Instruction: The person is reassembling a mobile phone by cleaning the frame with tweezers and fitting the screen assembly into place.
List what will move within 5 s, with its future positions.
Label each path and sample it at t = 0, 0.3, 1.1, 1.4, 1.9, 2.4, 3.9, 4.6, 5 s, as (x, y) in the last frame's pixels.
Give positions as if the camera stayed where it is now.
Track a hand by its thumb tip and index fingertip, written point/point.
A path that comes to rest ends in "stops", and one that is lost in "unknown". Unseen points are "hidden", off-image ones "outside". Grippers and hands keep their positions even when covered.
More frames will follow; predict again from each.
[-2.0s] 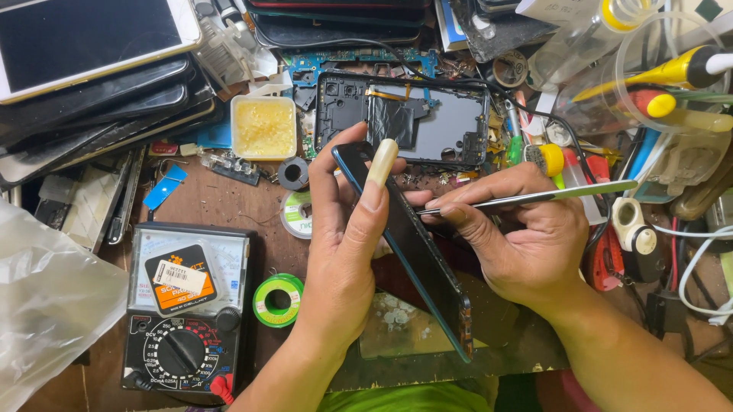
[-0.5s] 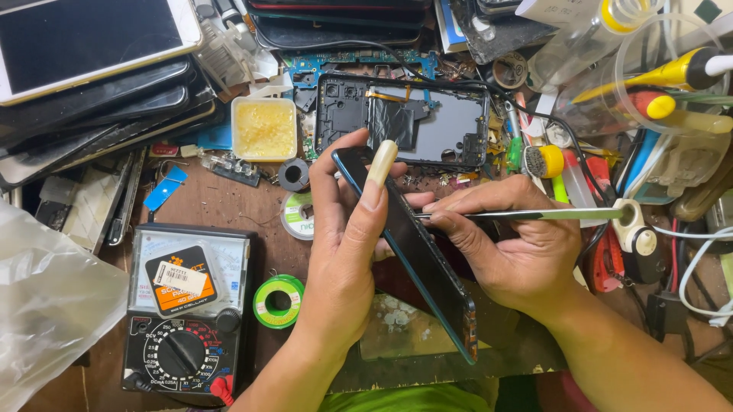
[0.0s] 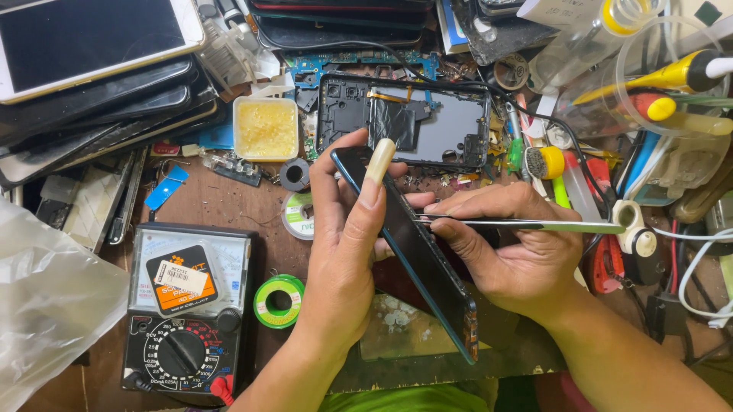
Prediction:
dark blue phone back housing: (405, 246) (405, 247) (400, 256) (397, 259) (397, 259) (393, 261) (400, 258) stops
metal tweezers: (521, 224) (520, 225) (527, 207) (524, 212) stops
left hand: (374, 186)/(363, 138) (372, 182)/(361, 138) (361, 181)/(365, 141) (354, 181)/(365, 141) (354, 182)/(362, 141) (348, 184)/(360, 139) (366, 186)/(364, 139) stops

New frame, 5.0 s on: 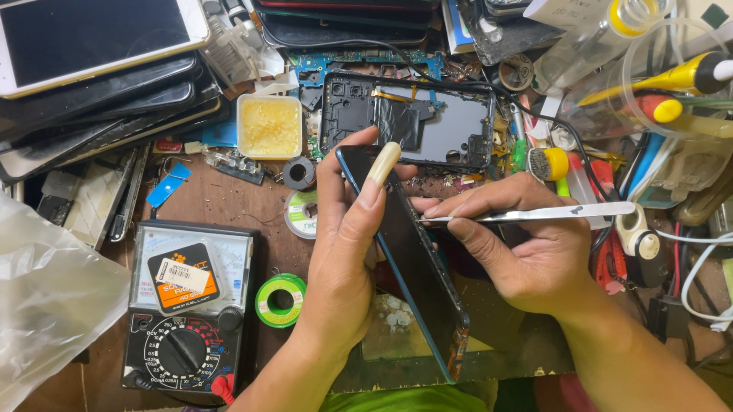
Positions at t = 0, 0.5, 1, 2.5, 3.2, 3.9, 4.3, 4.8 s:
dark blue phone back housing: (405, 257) (406, 257) (405, 258) (390, 243) (389, 227) (384, 247) (368, 265) (335, 307)
metal tweezers: (528, 214) (529, 214) (529, 213) (633, 176) (614, 162) (537, 227) (535, 242) (535, 242)
black phone screen assembly: (464, 269) (464, 269) (464, 269) (464, 269) (464, 269) (464, 269) (501, 317) (466, 294)
left hand: (373, 185)/(370, 137) (372, 186)/(371, 138) (372, 187)/(371, 138) (332, 199)/(323, 135) (335, 211)/(292, 150) (322, 218)/(303, 151) (286, 233)/(282, 145) (241, 280)/(248, 178)
right hand: (449, 221)/(454, 215) (447, 220)/(453, 214) (447, 220)/(455, 214) (529, 185)/(536, 163) (517, 177)/(571, 150) (543, 232)/(562, 225) (468, 341)/(490, 267) (464, 331)/(491, 251)

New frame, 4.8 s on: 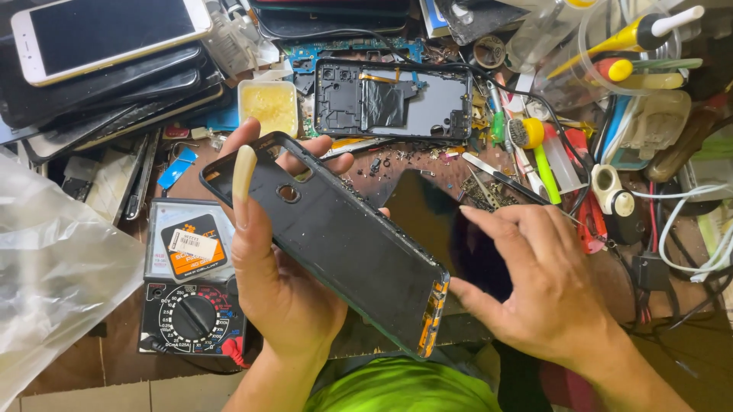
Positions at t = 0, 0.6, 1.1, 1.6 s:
dark blue phone back housing: (330, 240) (408, 248) (410, 244) (410, 252)
black phone screen assembly: (449, 238) (454, 223) (434, 220) (425, 232)
left hand: (248, 203)/(251, 134) (377, 198)/(364, 145) (380, 199)/(367, 146) (399, 210)/(374, 150)
right hand: (452, 282)/(472, 207) (497, 253)/(440, 205) (459, 255)/(421, 198) (439, 266)/(411, 194)

